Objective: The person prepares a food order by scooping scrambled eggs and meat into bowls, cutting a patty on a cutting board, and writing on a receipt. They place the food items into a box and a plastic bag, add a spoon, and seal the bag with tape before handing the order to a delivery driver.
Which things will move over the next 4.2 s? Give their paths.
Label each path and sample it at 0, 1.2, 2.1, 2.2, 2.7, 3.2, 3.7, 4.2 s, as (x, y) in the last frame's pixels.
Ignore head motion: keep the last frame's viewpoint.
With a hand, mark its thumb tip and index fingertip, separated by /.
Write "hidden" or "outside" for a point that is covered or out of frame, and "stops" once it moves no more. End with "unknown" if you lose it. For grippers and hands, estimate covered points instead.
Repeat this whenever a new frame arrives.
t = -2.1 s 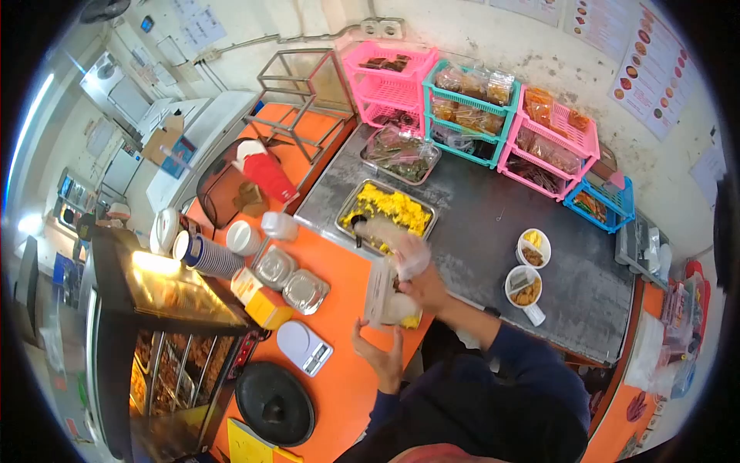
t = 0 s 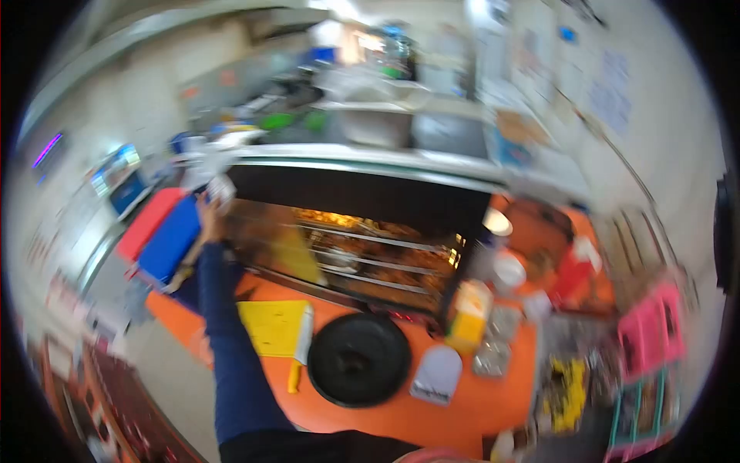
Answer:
white printed GrabFood receipt: (220, 191) (598, 429) (613, 401) (615, 399) (583, 391) (565, 393) (570, 388) (503, 426)
small packet of red sauce: hidden hidden hidden hidden (598, 446) (567, 443) (533, 438) (533, 438)
left hand: (218, 193)/(210, 186) (585, 461)/(605, 418) (606, 426)/(615, 384) (608, 423)/(617, 382) (582, 417)/(580, 376) (565, 419)/(563, 380) (571, 412)/(570, 376) (507, 438)/(508, 427)
right hand: (499, 455)/(499, 457) (525, 453)/(519, 448) unknown

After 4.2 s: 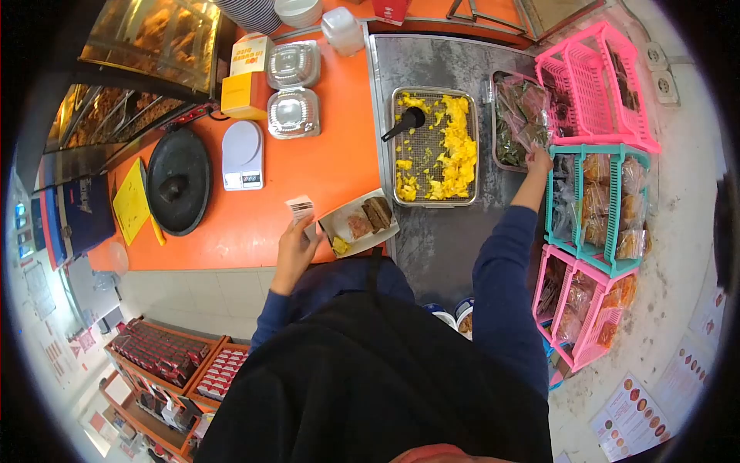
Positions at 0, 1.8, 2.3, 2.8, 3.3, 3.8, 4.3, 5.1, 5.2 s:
white printed GrabFood receipt: (302, 211) hidden hidden hidden hidden hidden hidden (329, 227) (329, 227)
red tape dispenser: hidden (164, 449) (164, 449) (164, 449) (166, 448) (162, 453) (177, 453) (313, 416) (361, 406)
white marker with black tip: hidden hidden hidden hidden hidden hidden (131, 431) (295, 452) (308, 446)
open cardboard food box: (358, 223) hidden hidden hidden hidden hidden hidden (368, 205) (368, 205)
left hand: (317, 227)/(313, 210) (164, 388)/(164, 381) (193, 423)/(191, 418) (166, 451)/(171, 461) (167, 449)/(172, 454) (159, 449)/(166, 457) (169, 444)/(173, 452) (299, 423)/(296, 408) (347, 417)/(348, 401)
right hand: (532, 138)/(534, 145) (119, 271)/(118, 263) (126, 402)/(130, 402) (129, 428)/(130, 428) (148, 435)/(149, 436) (134, 434)/(133, 436) (136, 436)/(138, 440) (303, 460)/(306, 451) (316, 453)/(319, 443)

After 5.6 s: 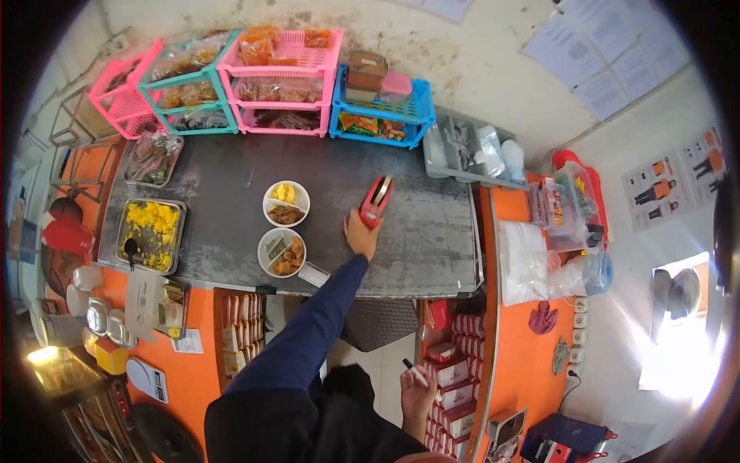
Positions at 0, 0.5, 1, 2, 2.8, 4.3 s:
white printed order receipt: (313, 274) (313, 274) (313, 274) (349, 235) stops
red tape dispenser: (376, 200) (386, 182) stops
white marker with black tip: (416, 374) (425, 284) (391, 297) (367, 241) (369, 252) (369, 258)
left hand: (382, 215)/(361, 207) (397, 271)/(397, 276) (303, 280)/(295, 278) (349, 253)/(337, 234) stops
right hand: (431, 371)/(418, 365) (434, 268)/(423, 279) (382, 276)/(374, 280) (384, 227)/(357, 229) (365, 239)/(363, 241) (359, 245)/(358, 247)

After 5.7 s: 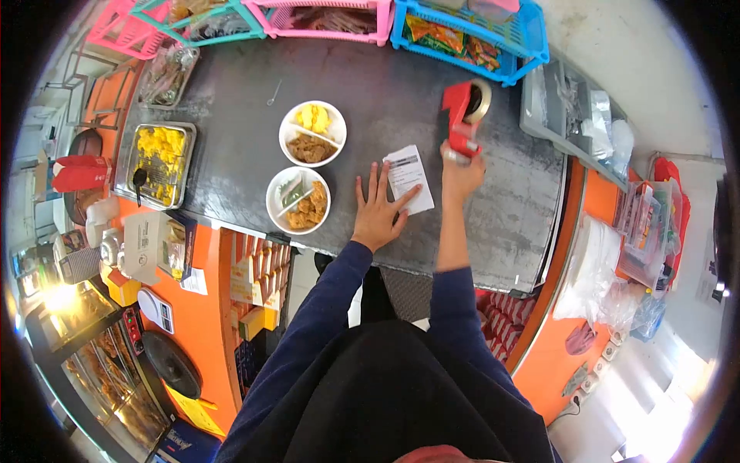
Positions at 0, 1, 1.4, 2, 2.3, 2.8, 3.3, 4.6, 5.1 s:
white printed GrabFood receipt: (193, 280) (193, 280) (186, 299) (188, 296) (189, 296) (186, 298) (183, 300) (184, 310) hidden
red tape dispenser: (465, 118) (419, 143) stops
white marker with black tip: hidden (234, 331) (194, 311) (193, 317) (197, 314) (198, 311) (197, 303) (194, 309) hidden
left hand: (404, 205)/(419, 182) (191, 285)/(184, 294) (191, 316)/(176, 307) (198, 314)/(179, 302) (202, 315)/(180, 302) unknown
right hand: (446, 142)/(467, 143) (208, 321)/(210, 305) (179, 306)/(182, 308) (181, 308)/(183, 307) (185, 307)/(185, 305) (186, 303)/(187, 303) (183, 297)/(183, 292) (393, 369)/(388, 364) (612, 297)/(616, 289)

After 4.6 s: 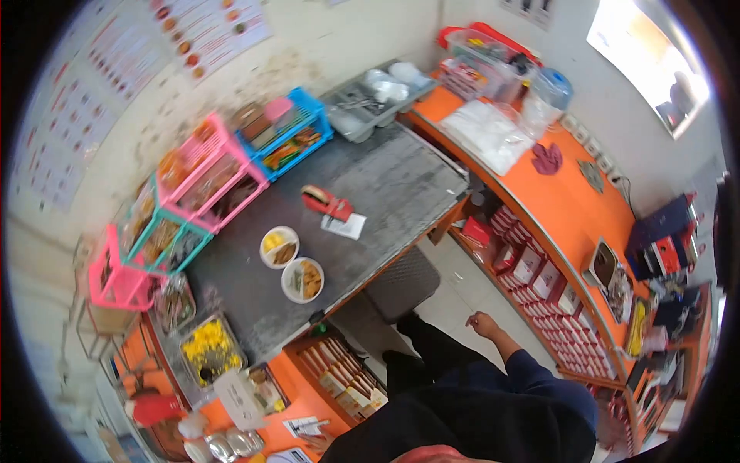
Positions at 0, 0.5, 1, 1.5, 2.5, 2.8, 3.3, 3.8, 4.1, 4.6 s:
white marker with black tip: (311, 425) hidden hidden hidden hidden (286, 410) stops
clear plastic bag: hidden (495, 131) (487, 140) (490, 128) (482, 194) (444, 345) (419, 437) (437, 424) (446, 426) (455, 427)
left hand: (319, 421)/(301, 425) (350, 354)/(333, 354) (465, 190)/(468, 181) (504, 147)/(506, 134) (478, 221)/(472, 224) (423, 367)/(421, 359) (411, 461)/outside (423, 431)/(411, 433) (434, 433)/(420, 439) (451, 426)/(438, 432)
right hand: (473, 322)/(467, 324) (506, 119)/(501, 113) (491, 134)/(489, 131) (495, 119)/(491, 118) (488, 124)/(471, 111) (432, 287)/(420, 289) (419, 425)/(412, 422) (423, 409)/(411, 415) (435, 417)/(423, 421) (452, 410)/(441, 415)

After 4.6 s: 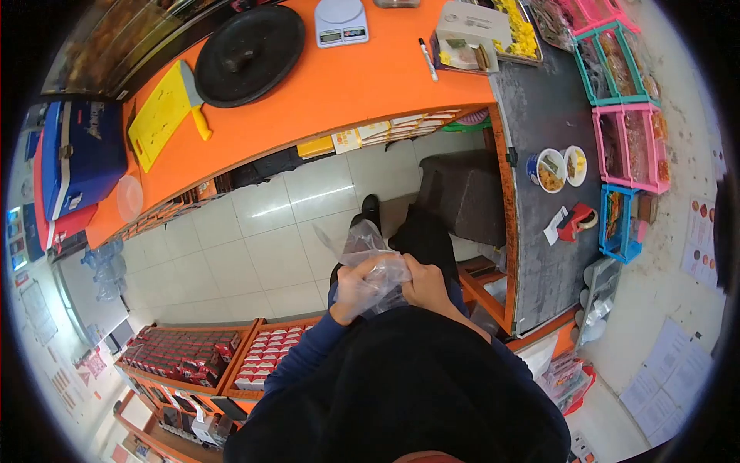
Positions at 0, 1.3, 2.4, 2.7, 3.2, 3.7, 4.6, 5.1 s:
clear plastic bag: (372, 266) (438, 191) (454, 13) (452, 4) outside (438, 6) (391, 26) (387, 36)
left hand: (389, 269)/(391, 250) (408, 172)/(400, 164) (467, 47)/(464, 40) (459, 27)/(455, 23) (454, 18)/(449, 18) (387, 13)/(385, 14) (314, 23)/(304, 15) (308, 31)/(314, 21)
right hand: (404, 274)/(402, 257) (492, 212)/(501, 194) (495, 23)/outside (485, 10)/outside outside (489, 10)/outside (460, 35)/(462, 18) (447, 48)/(445, 22)

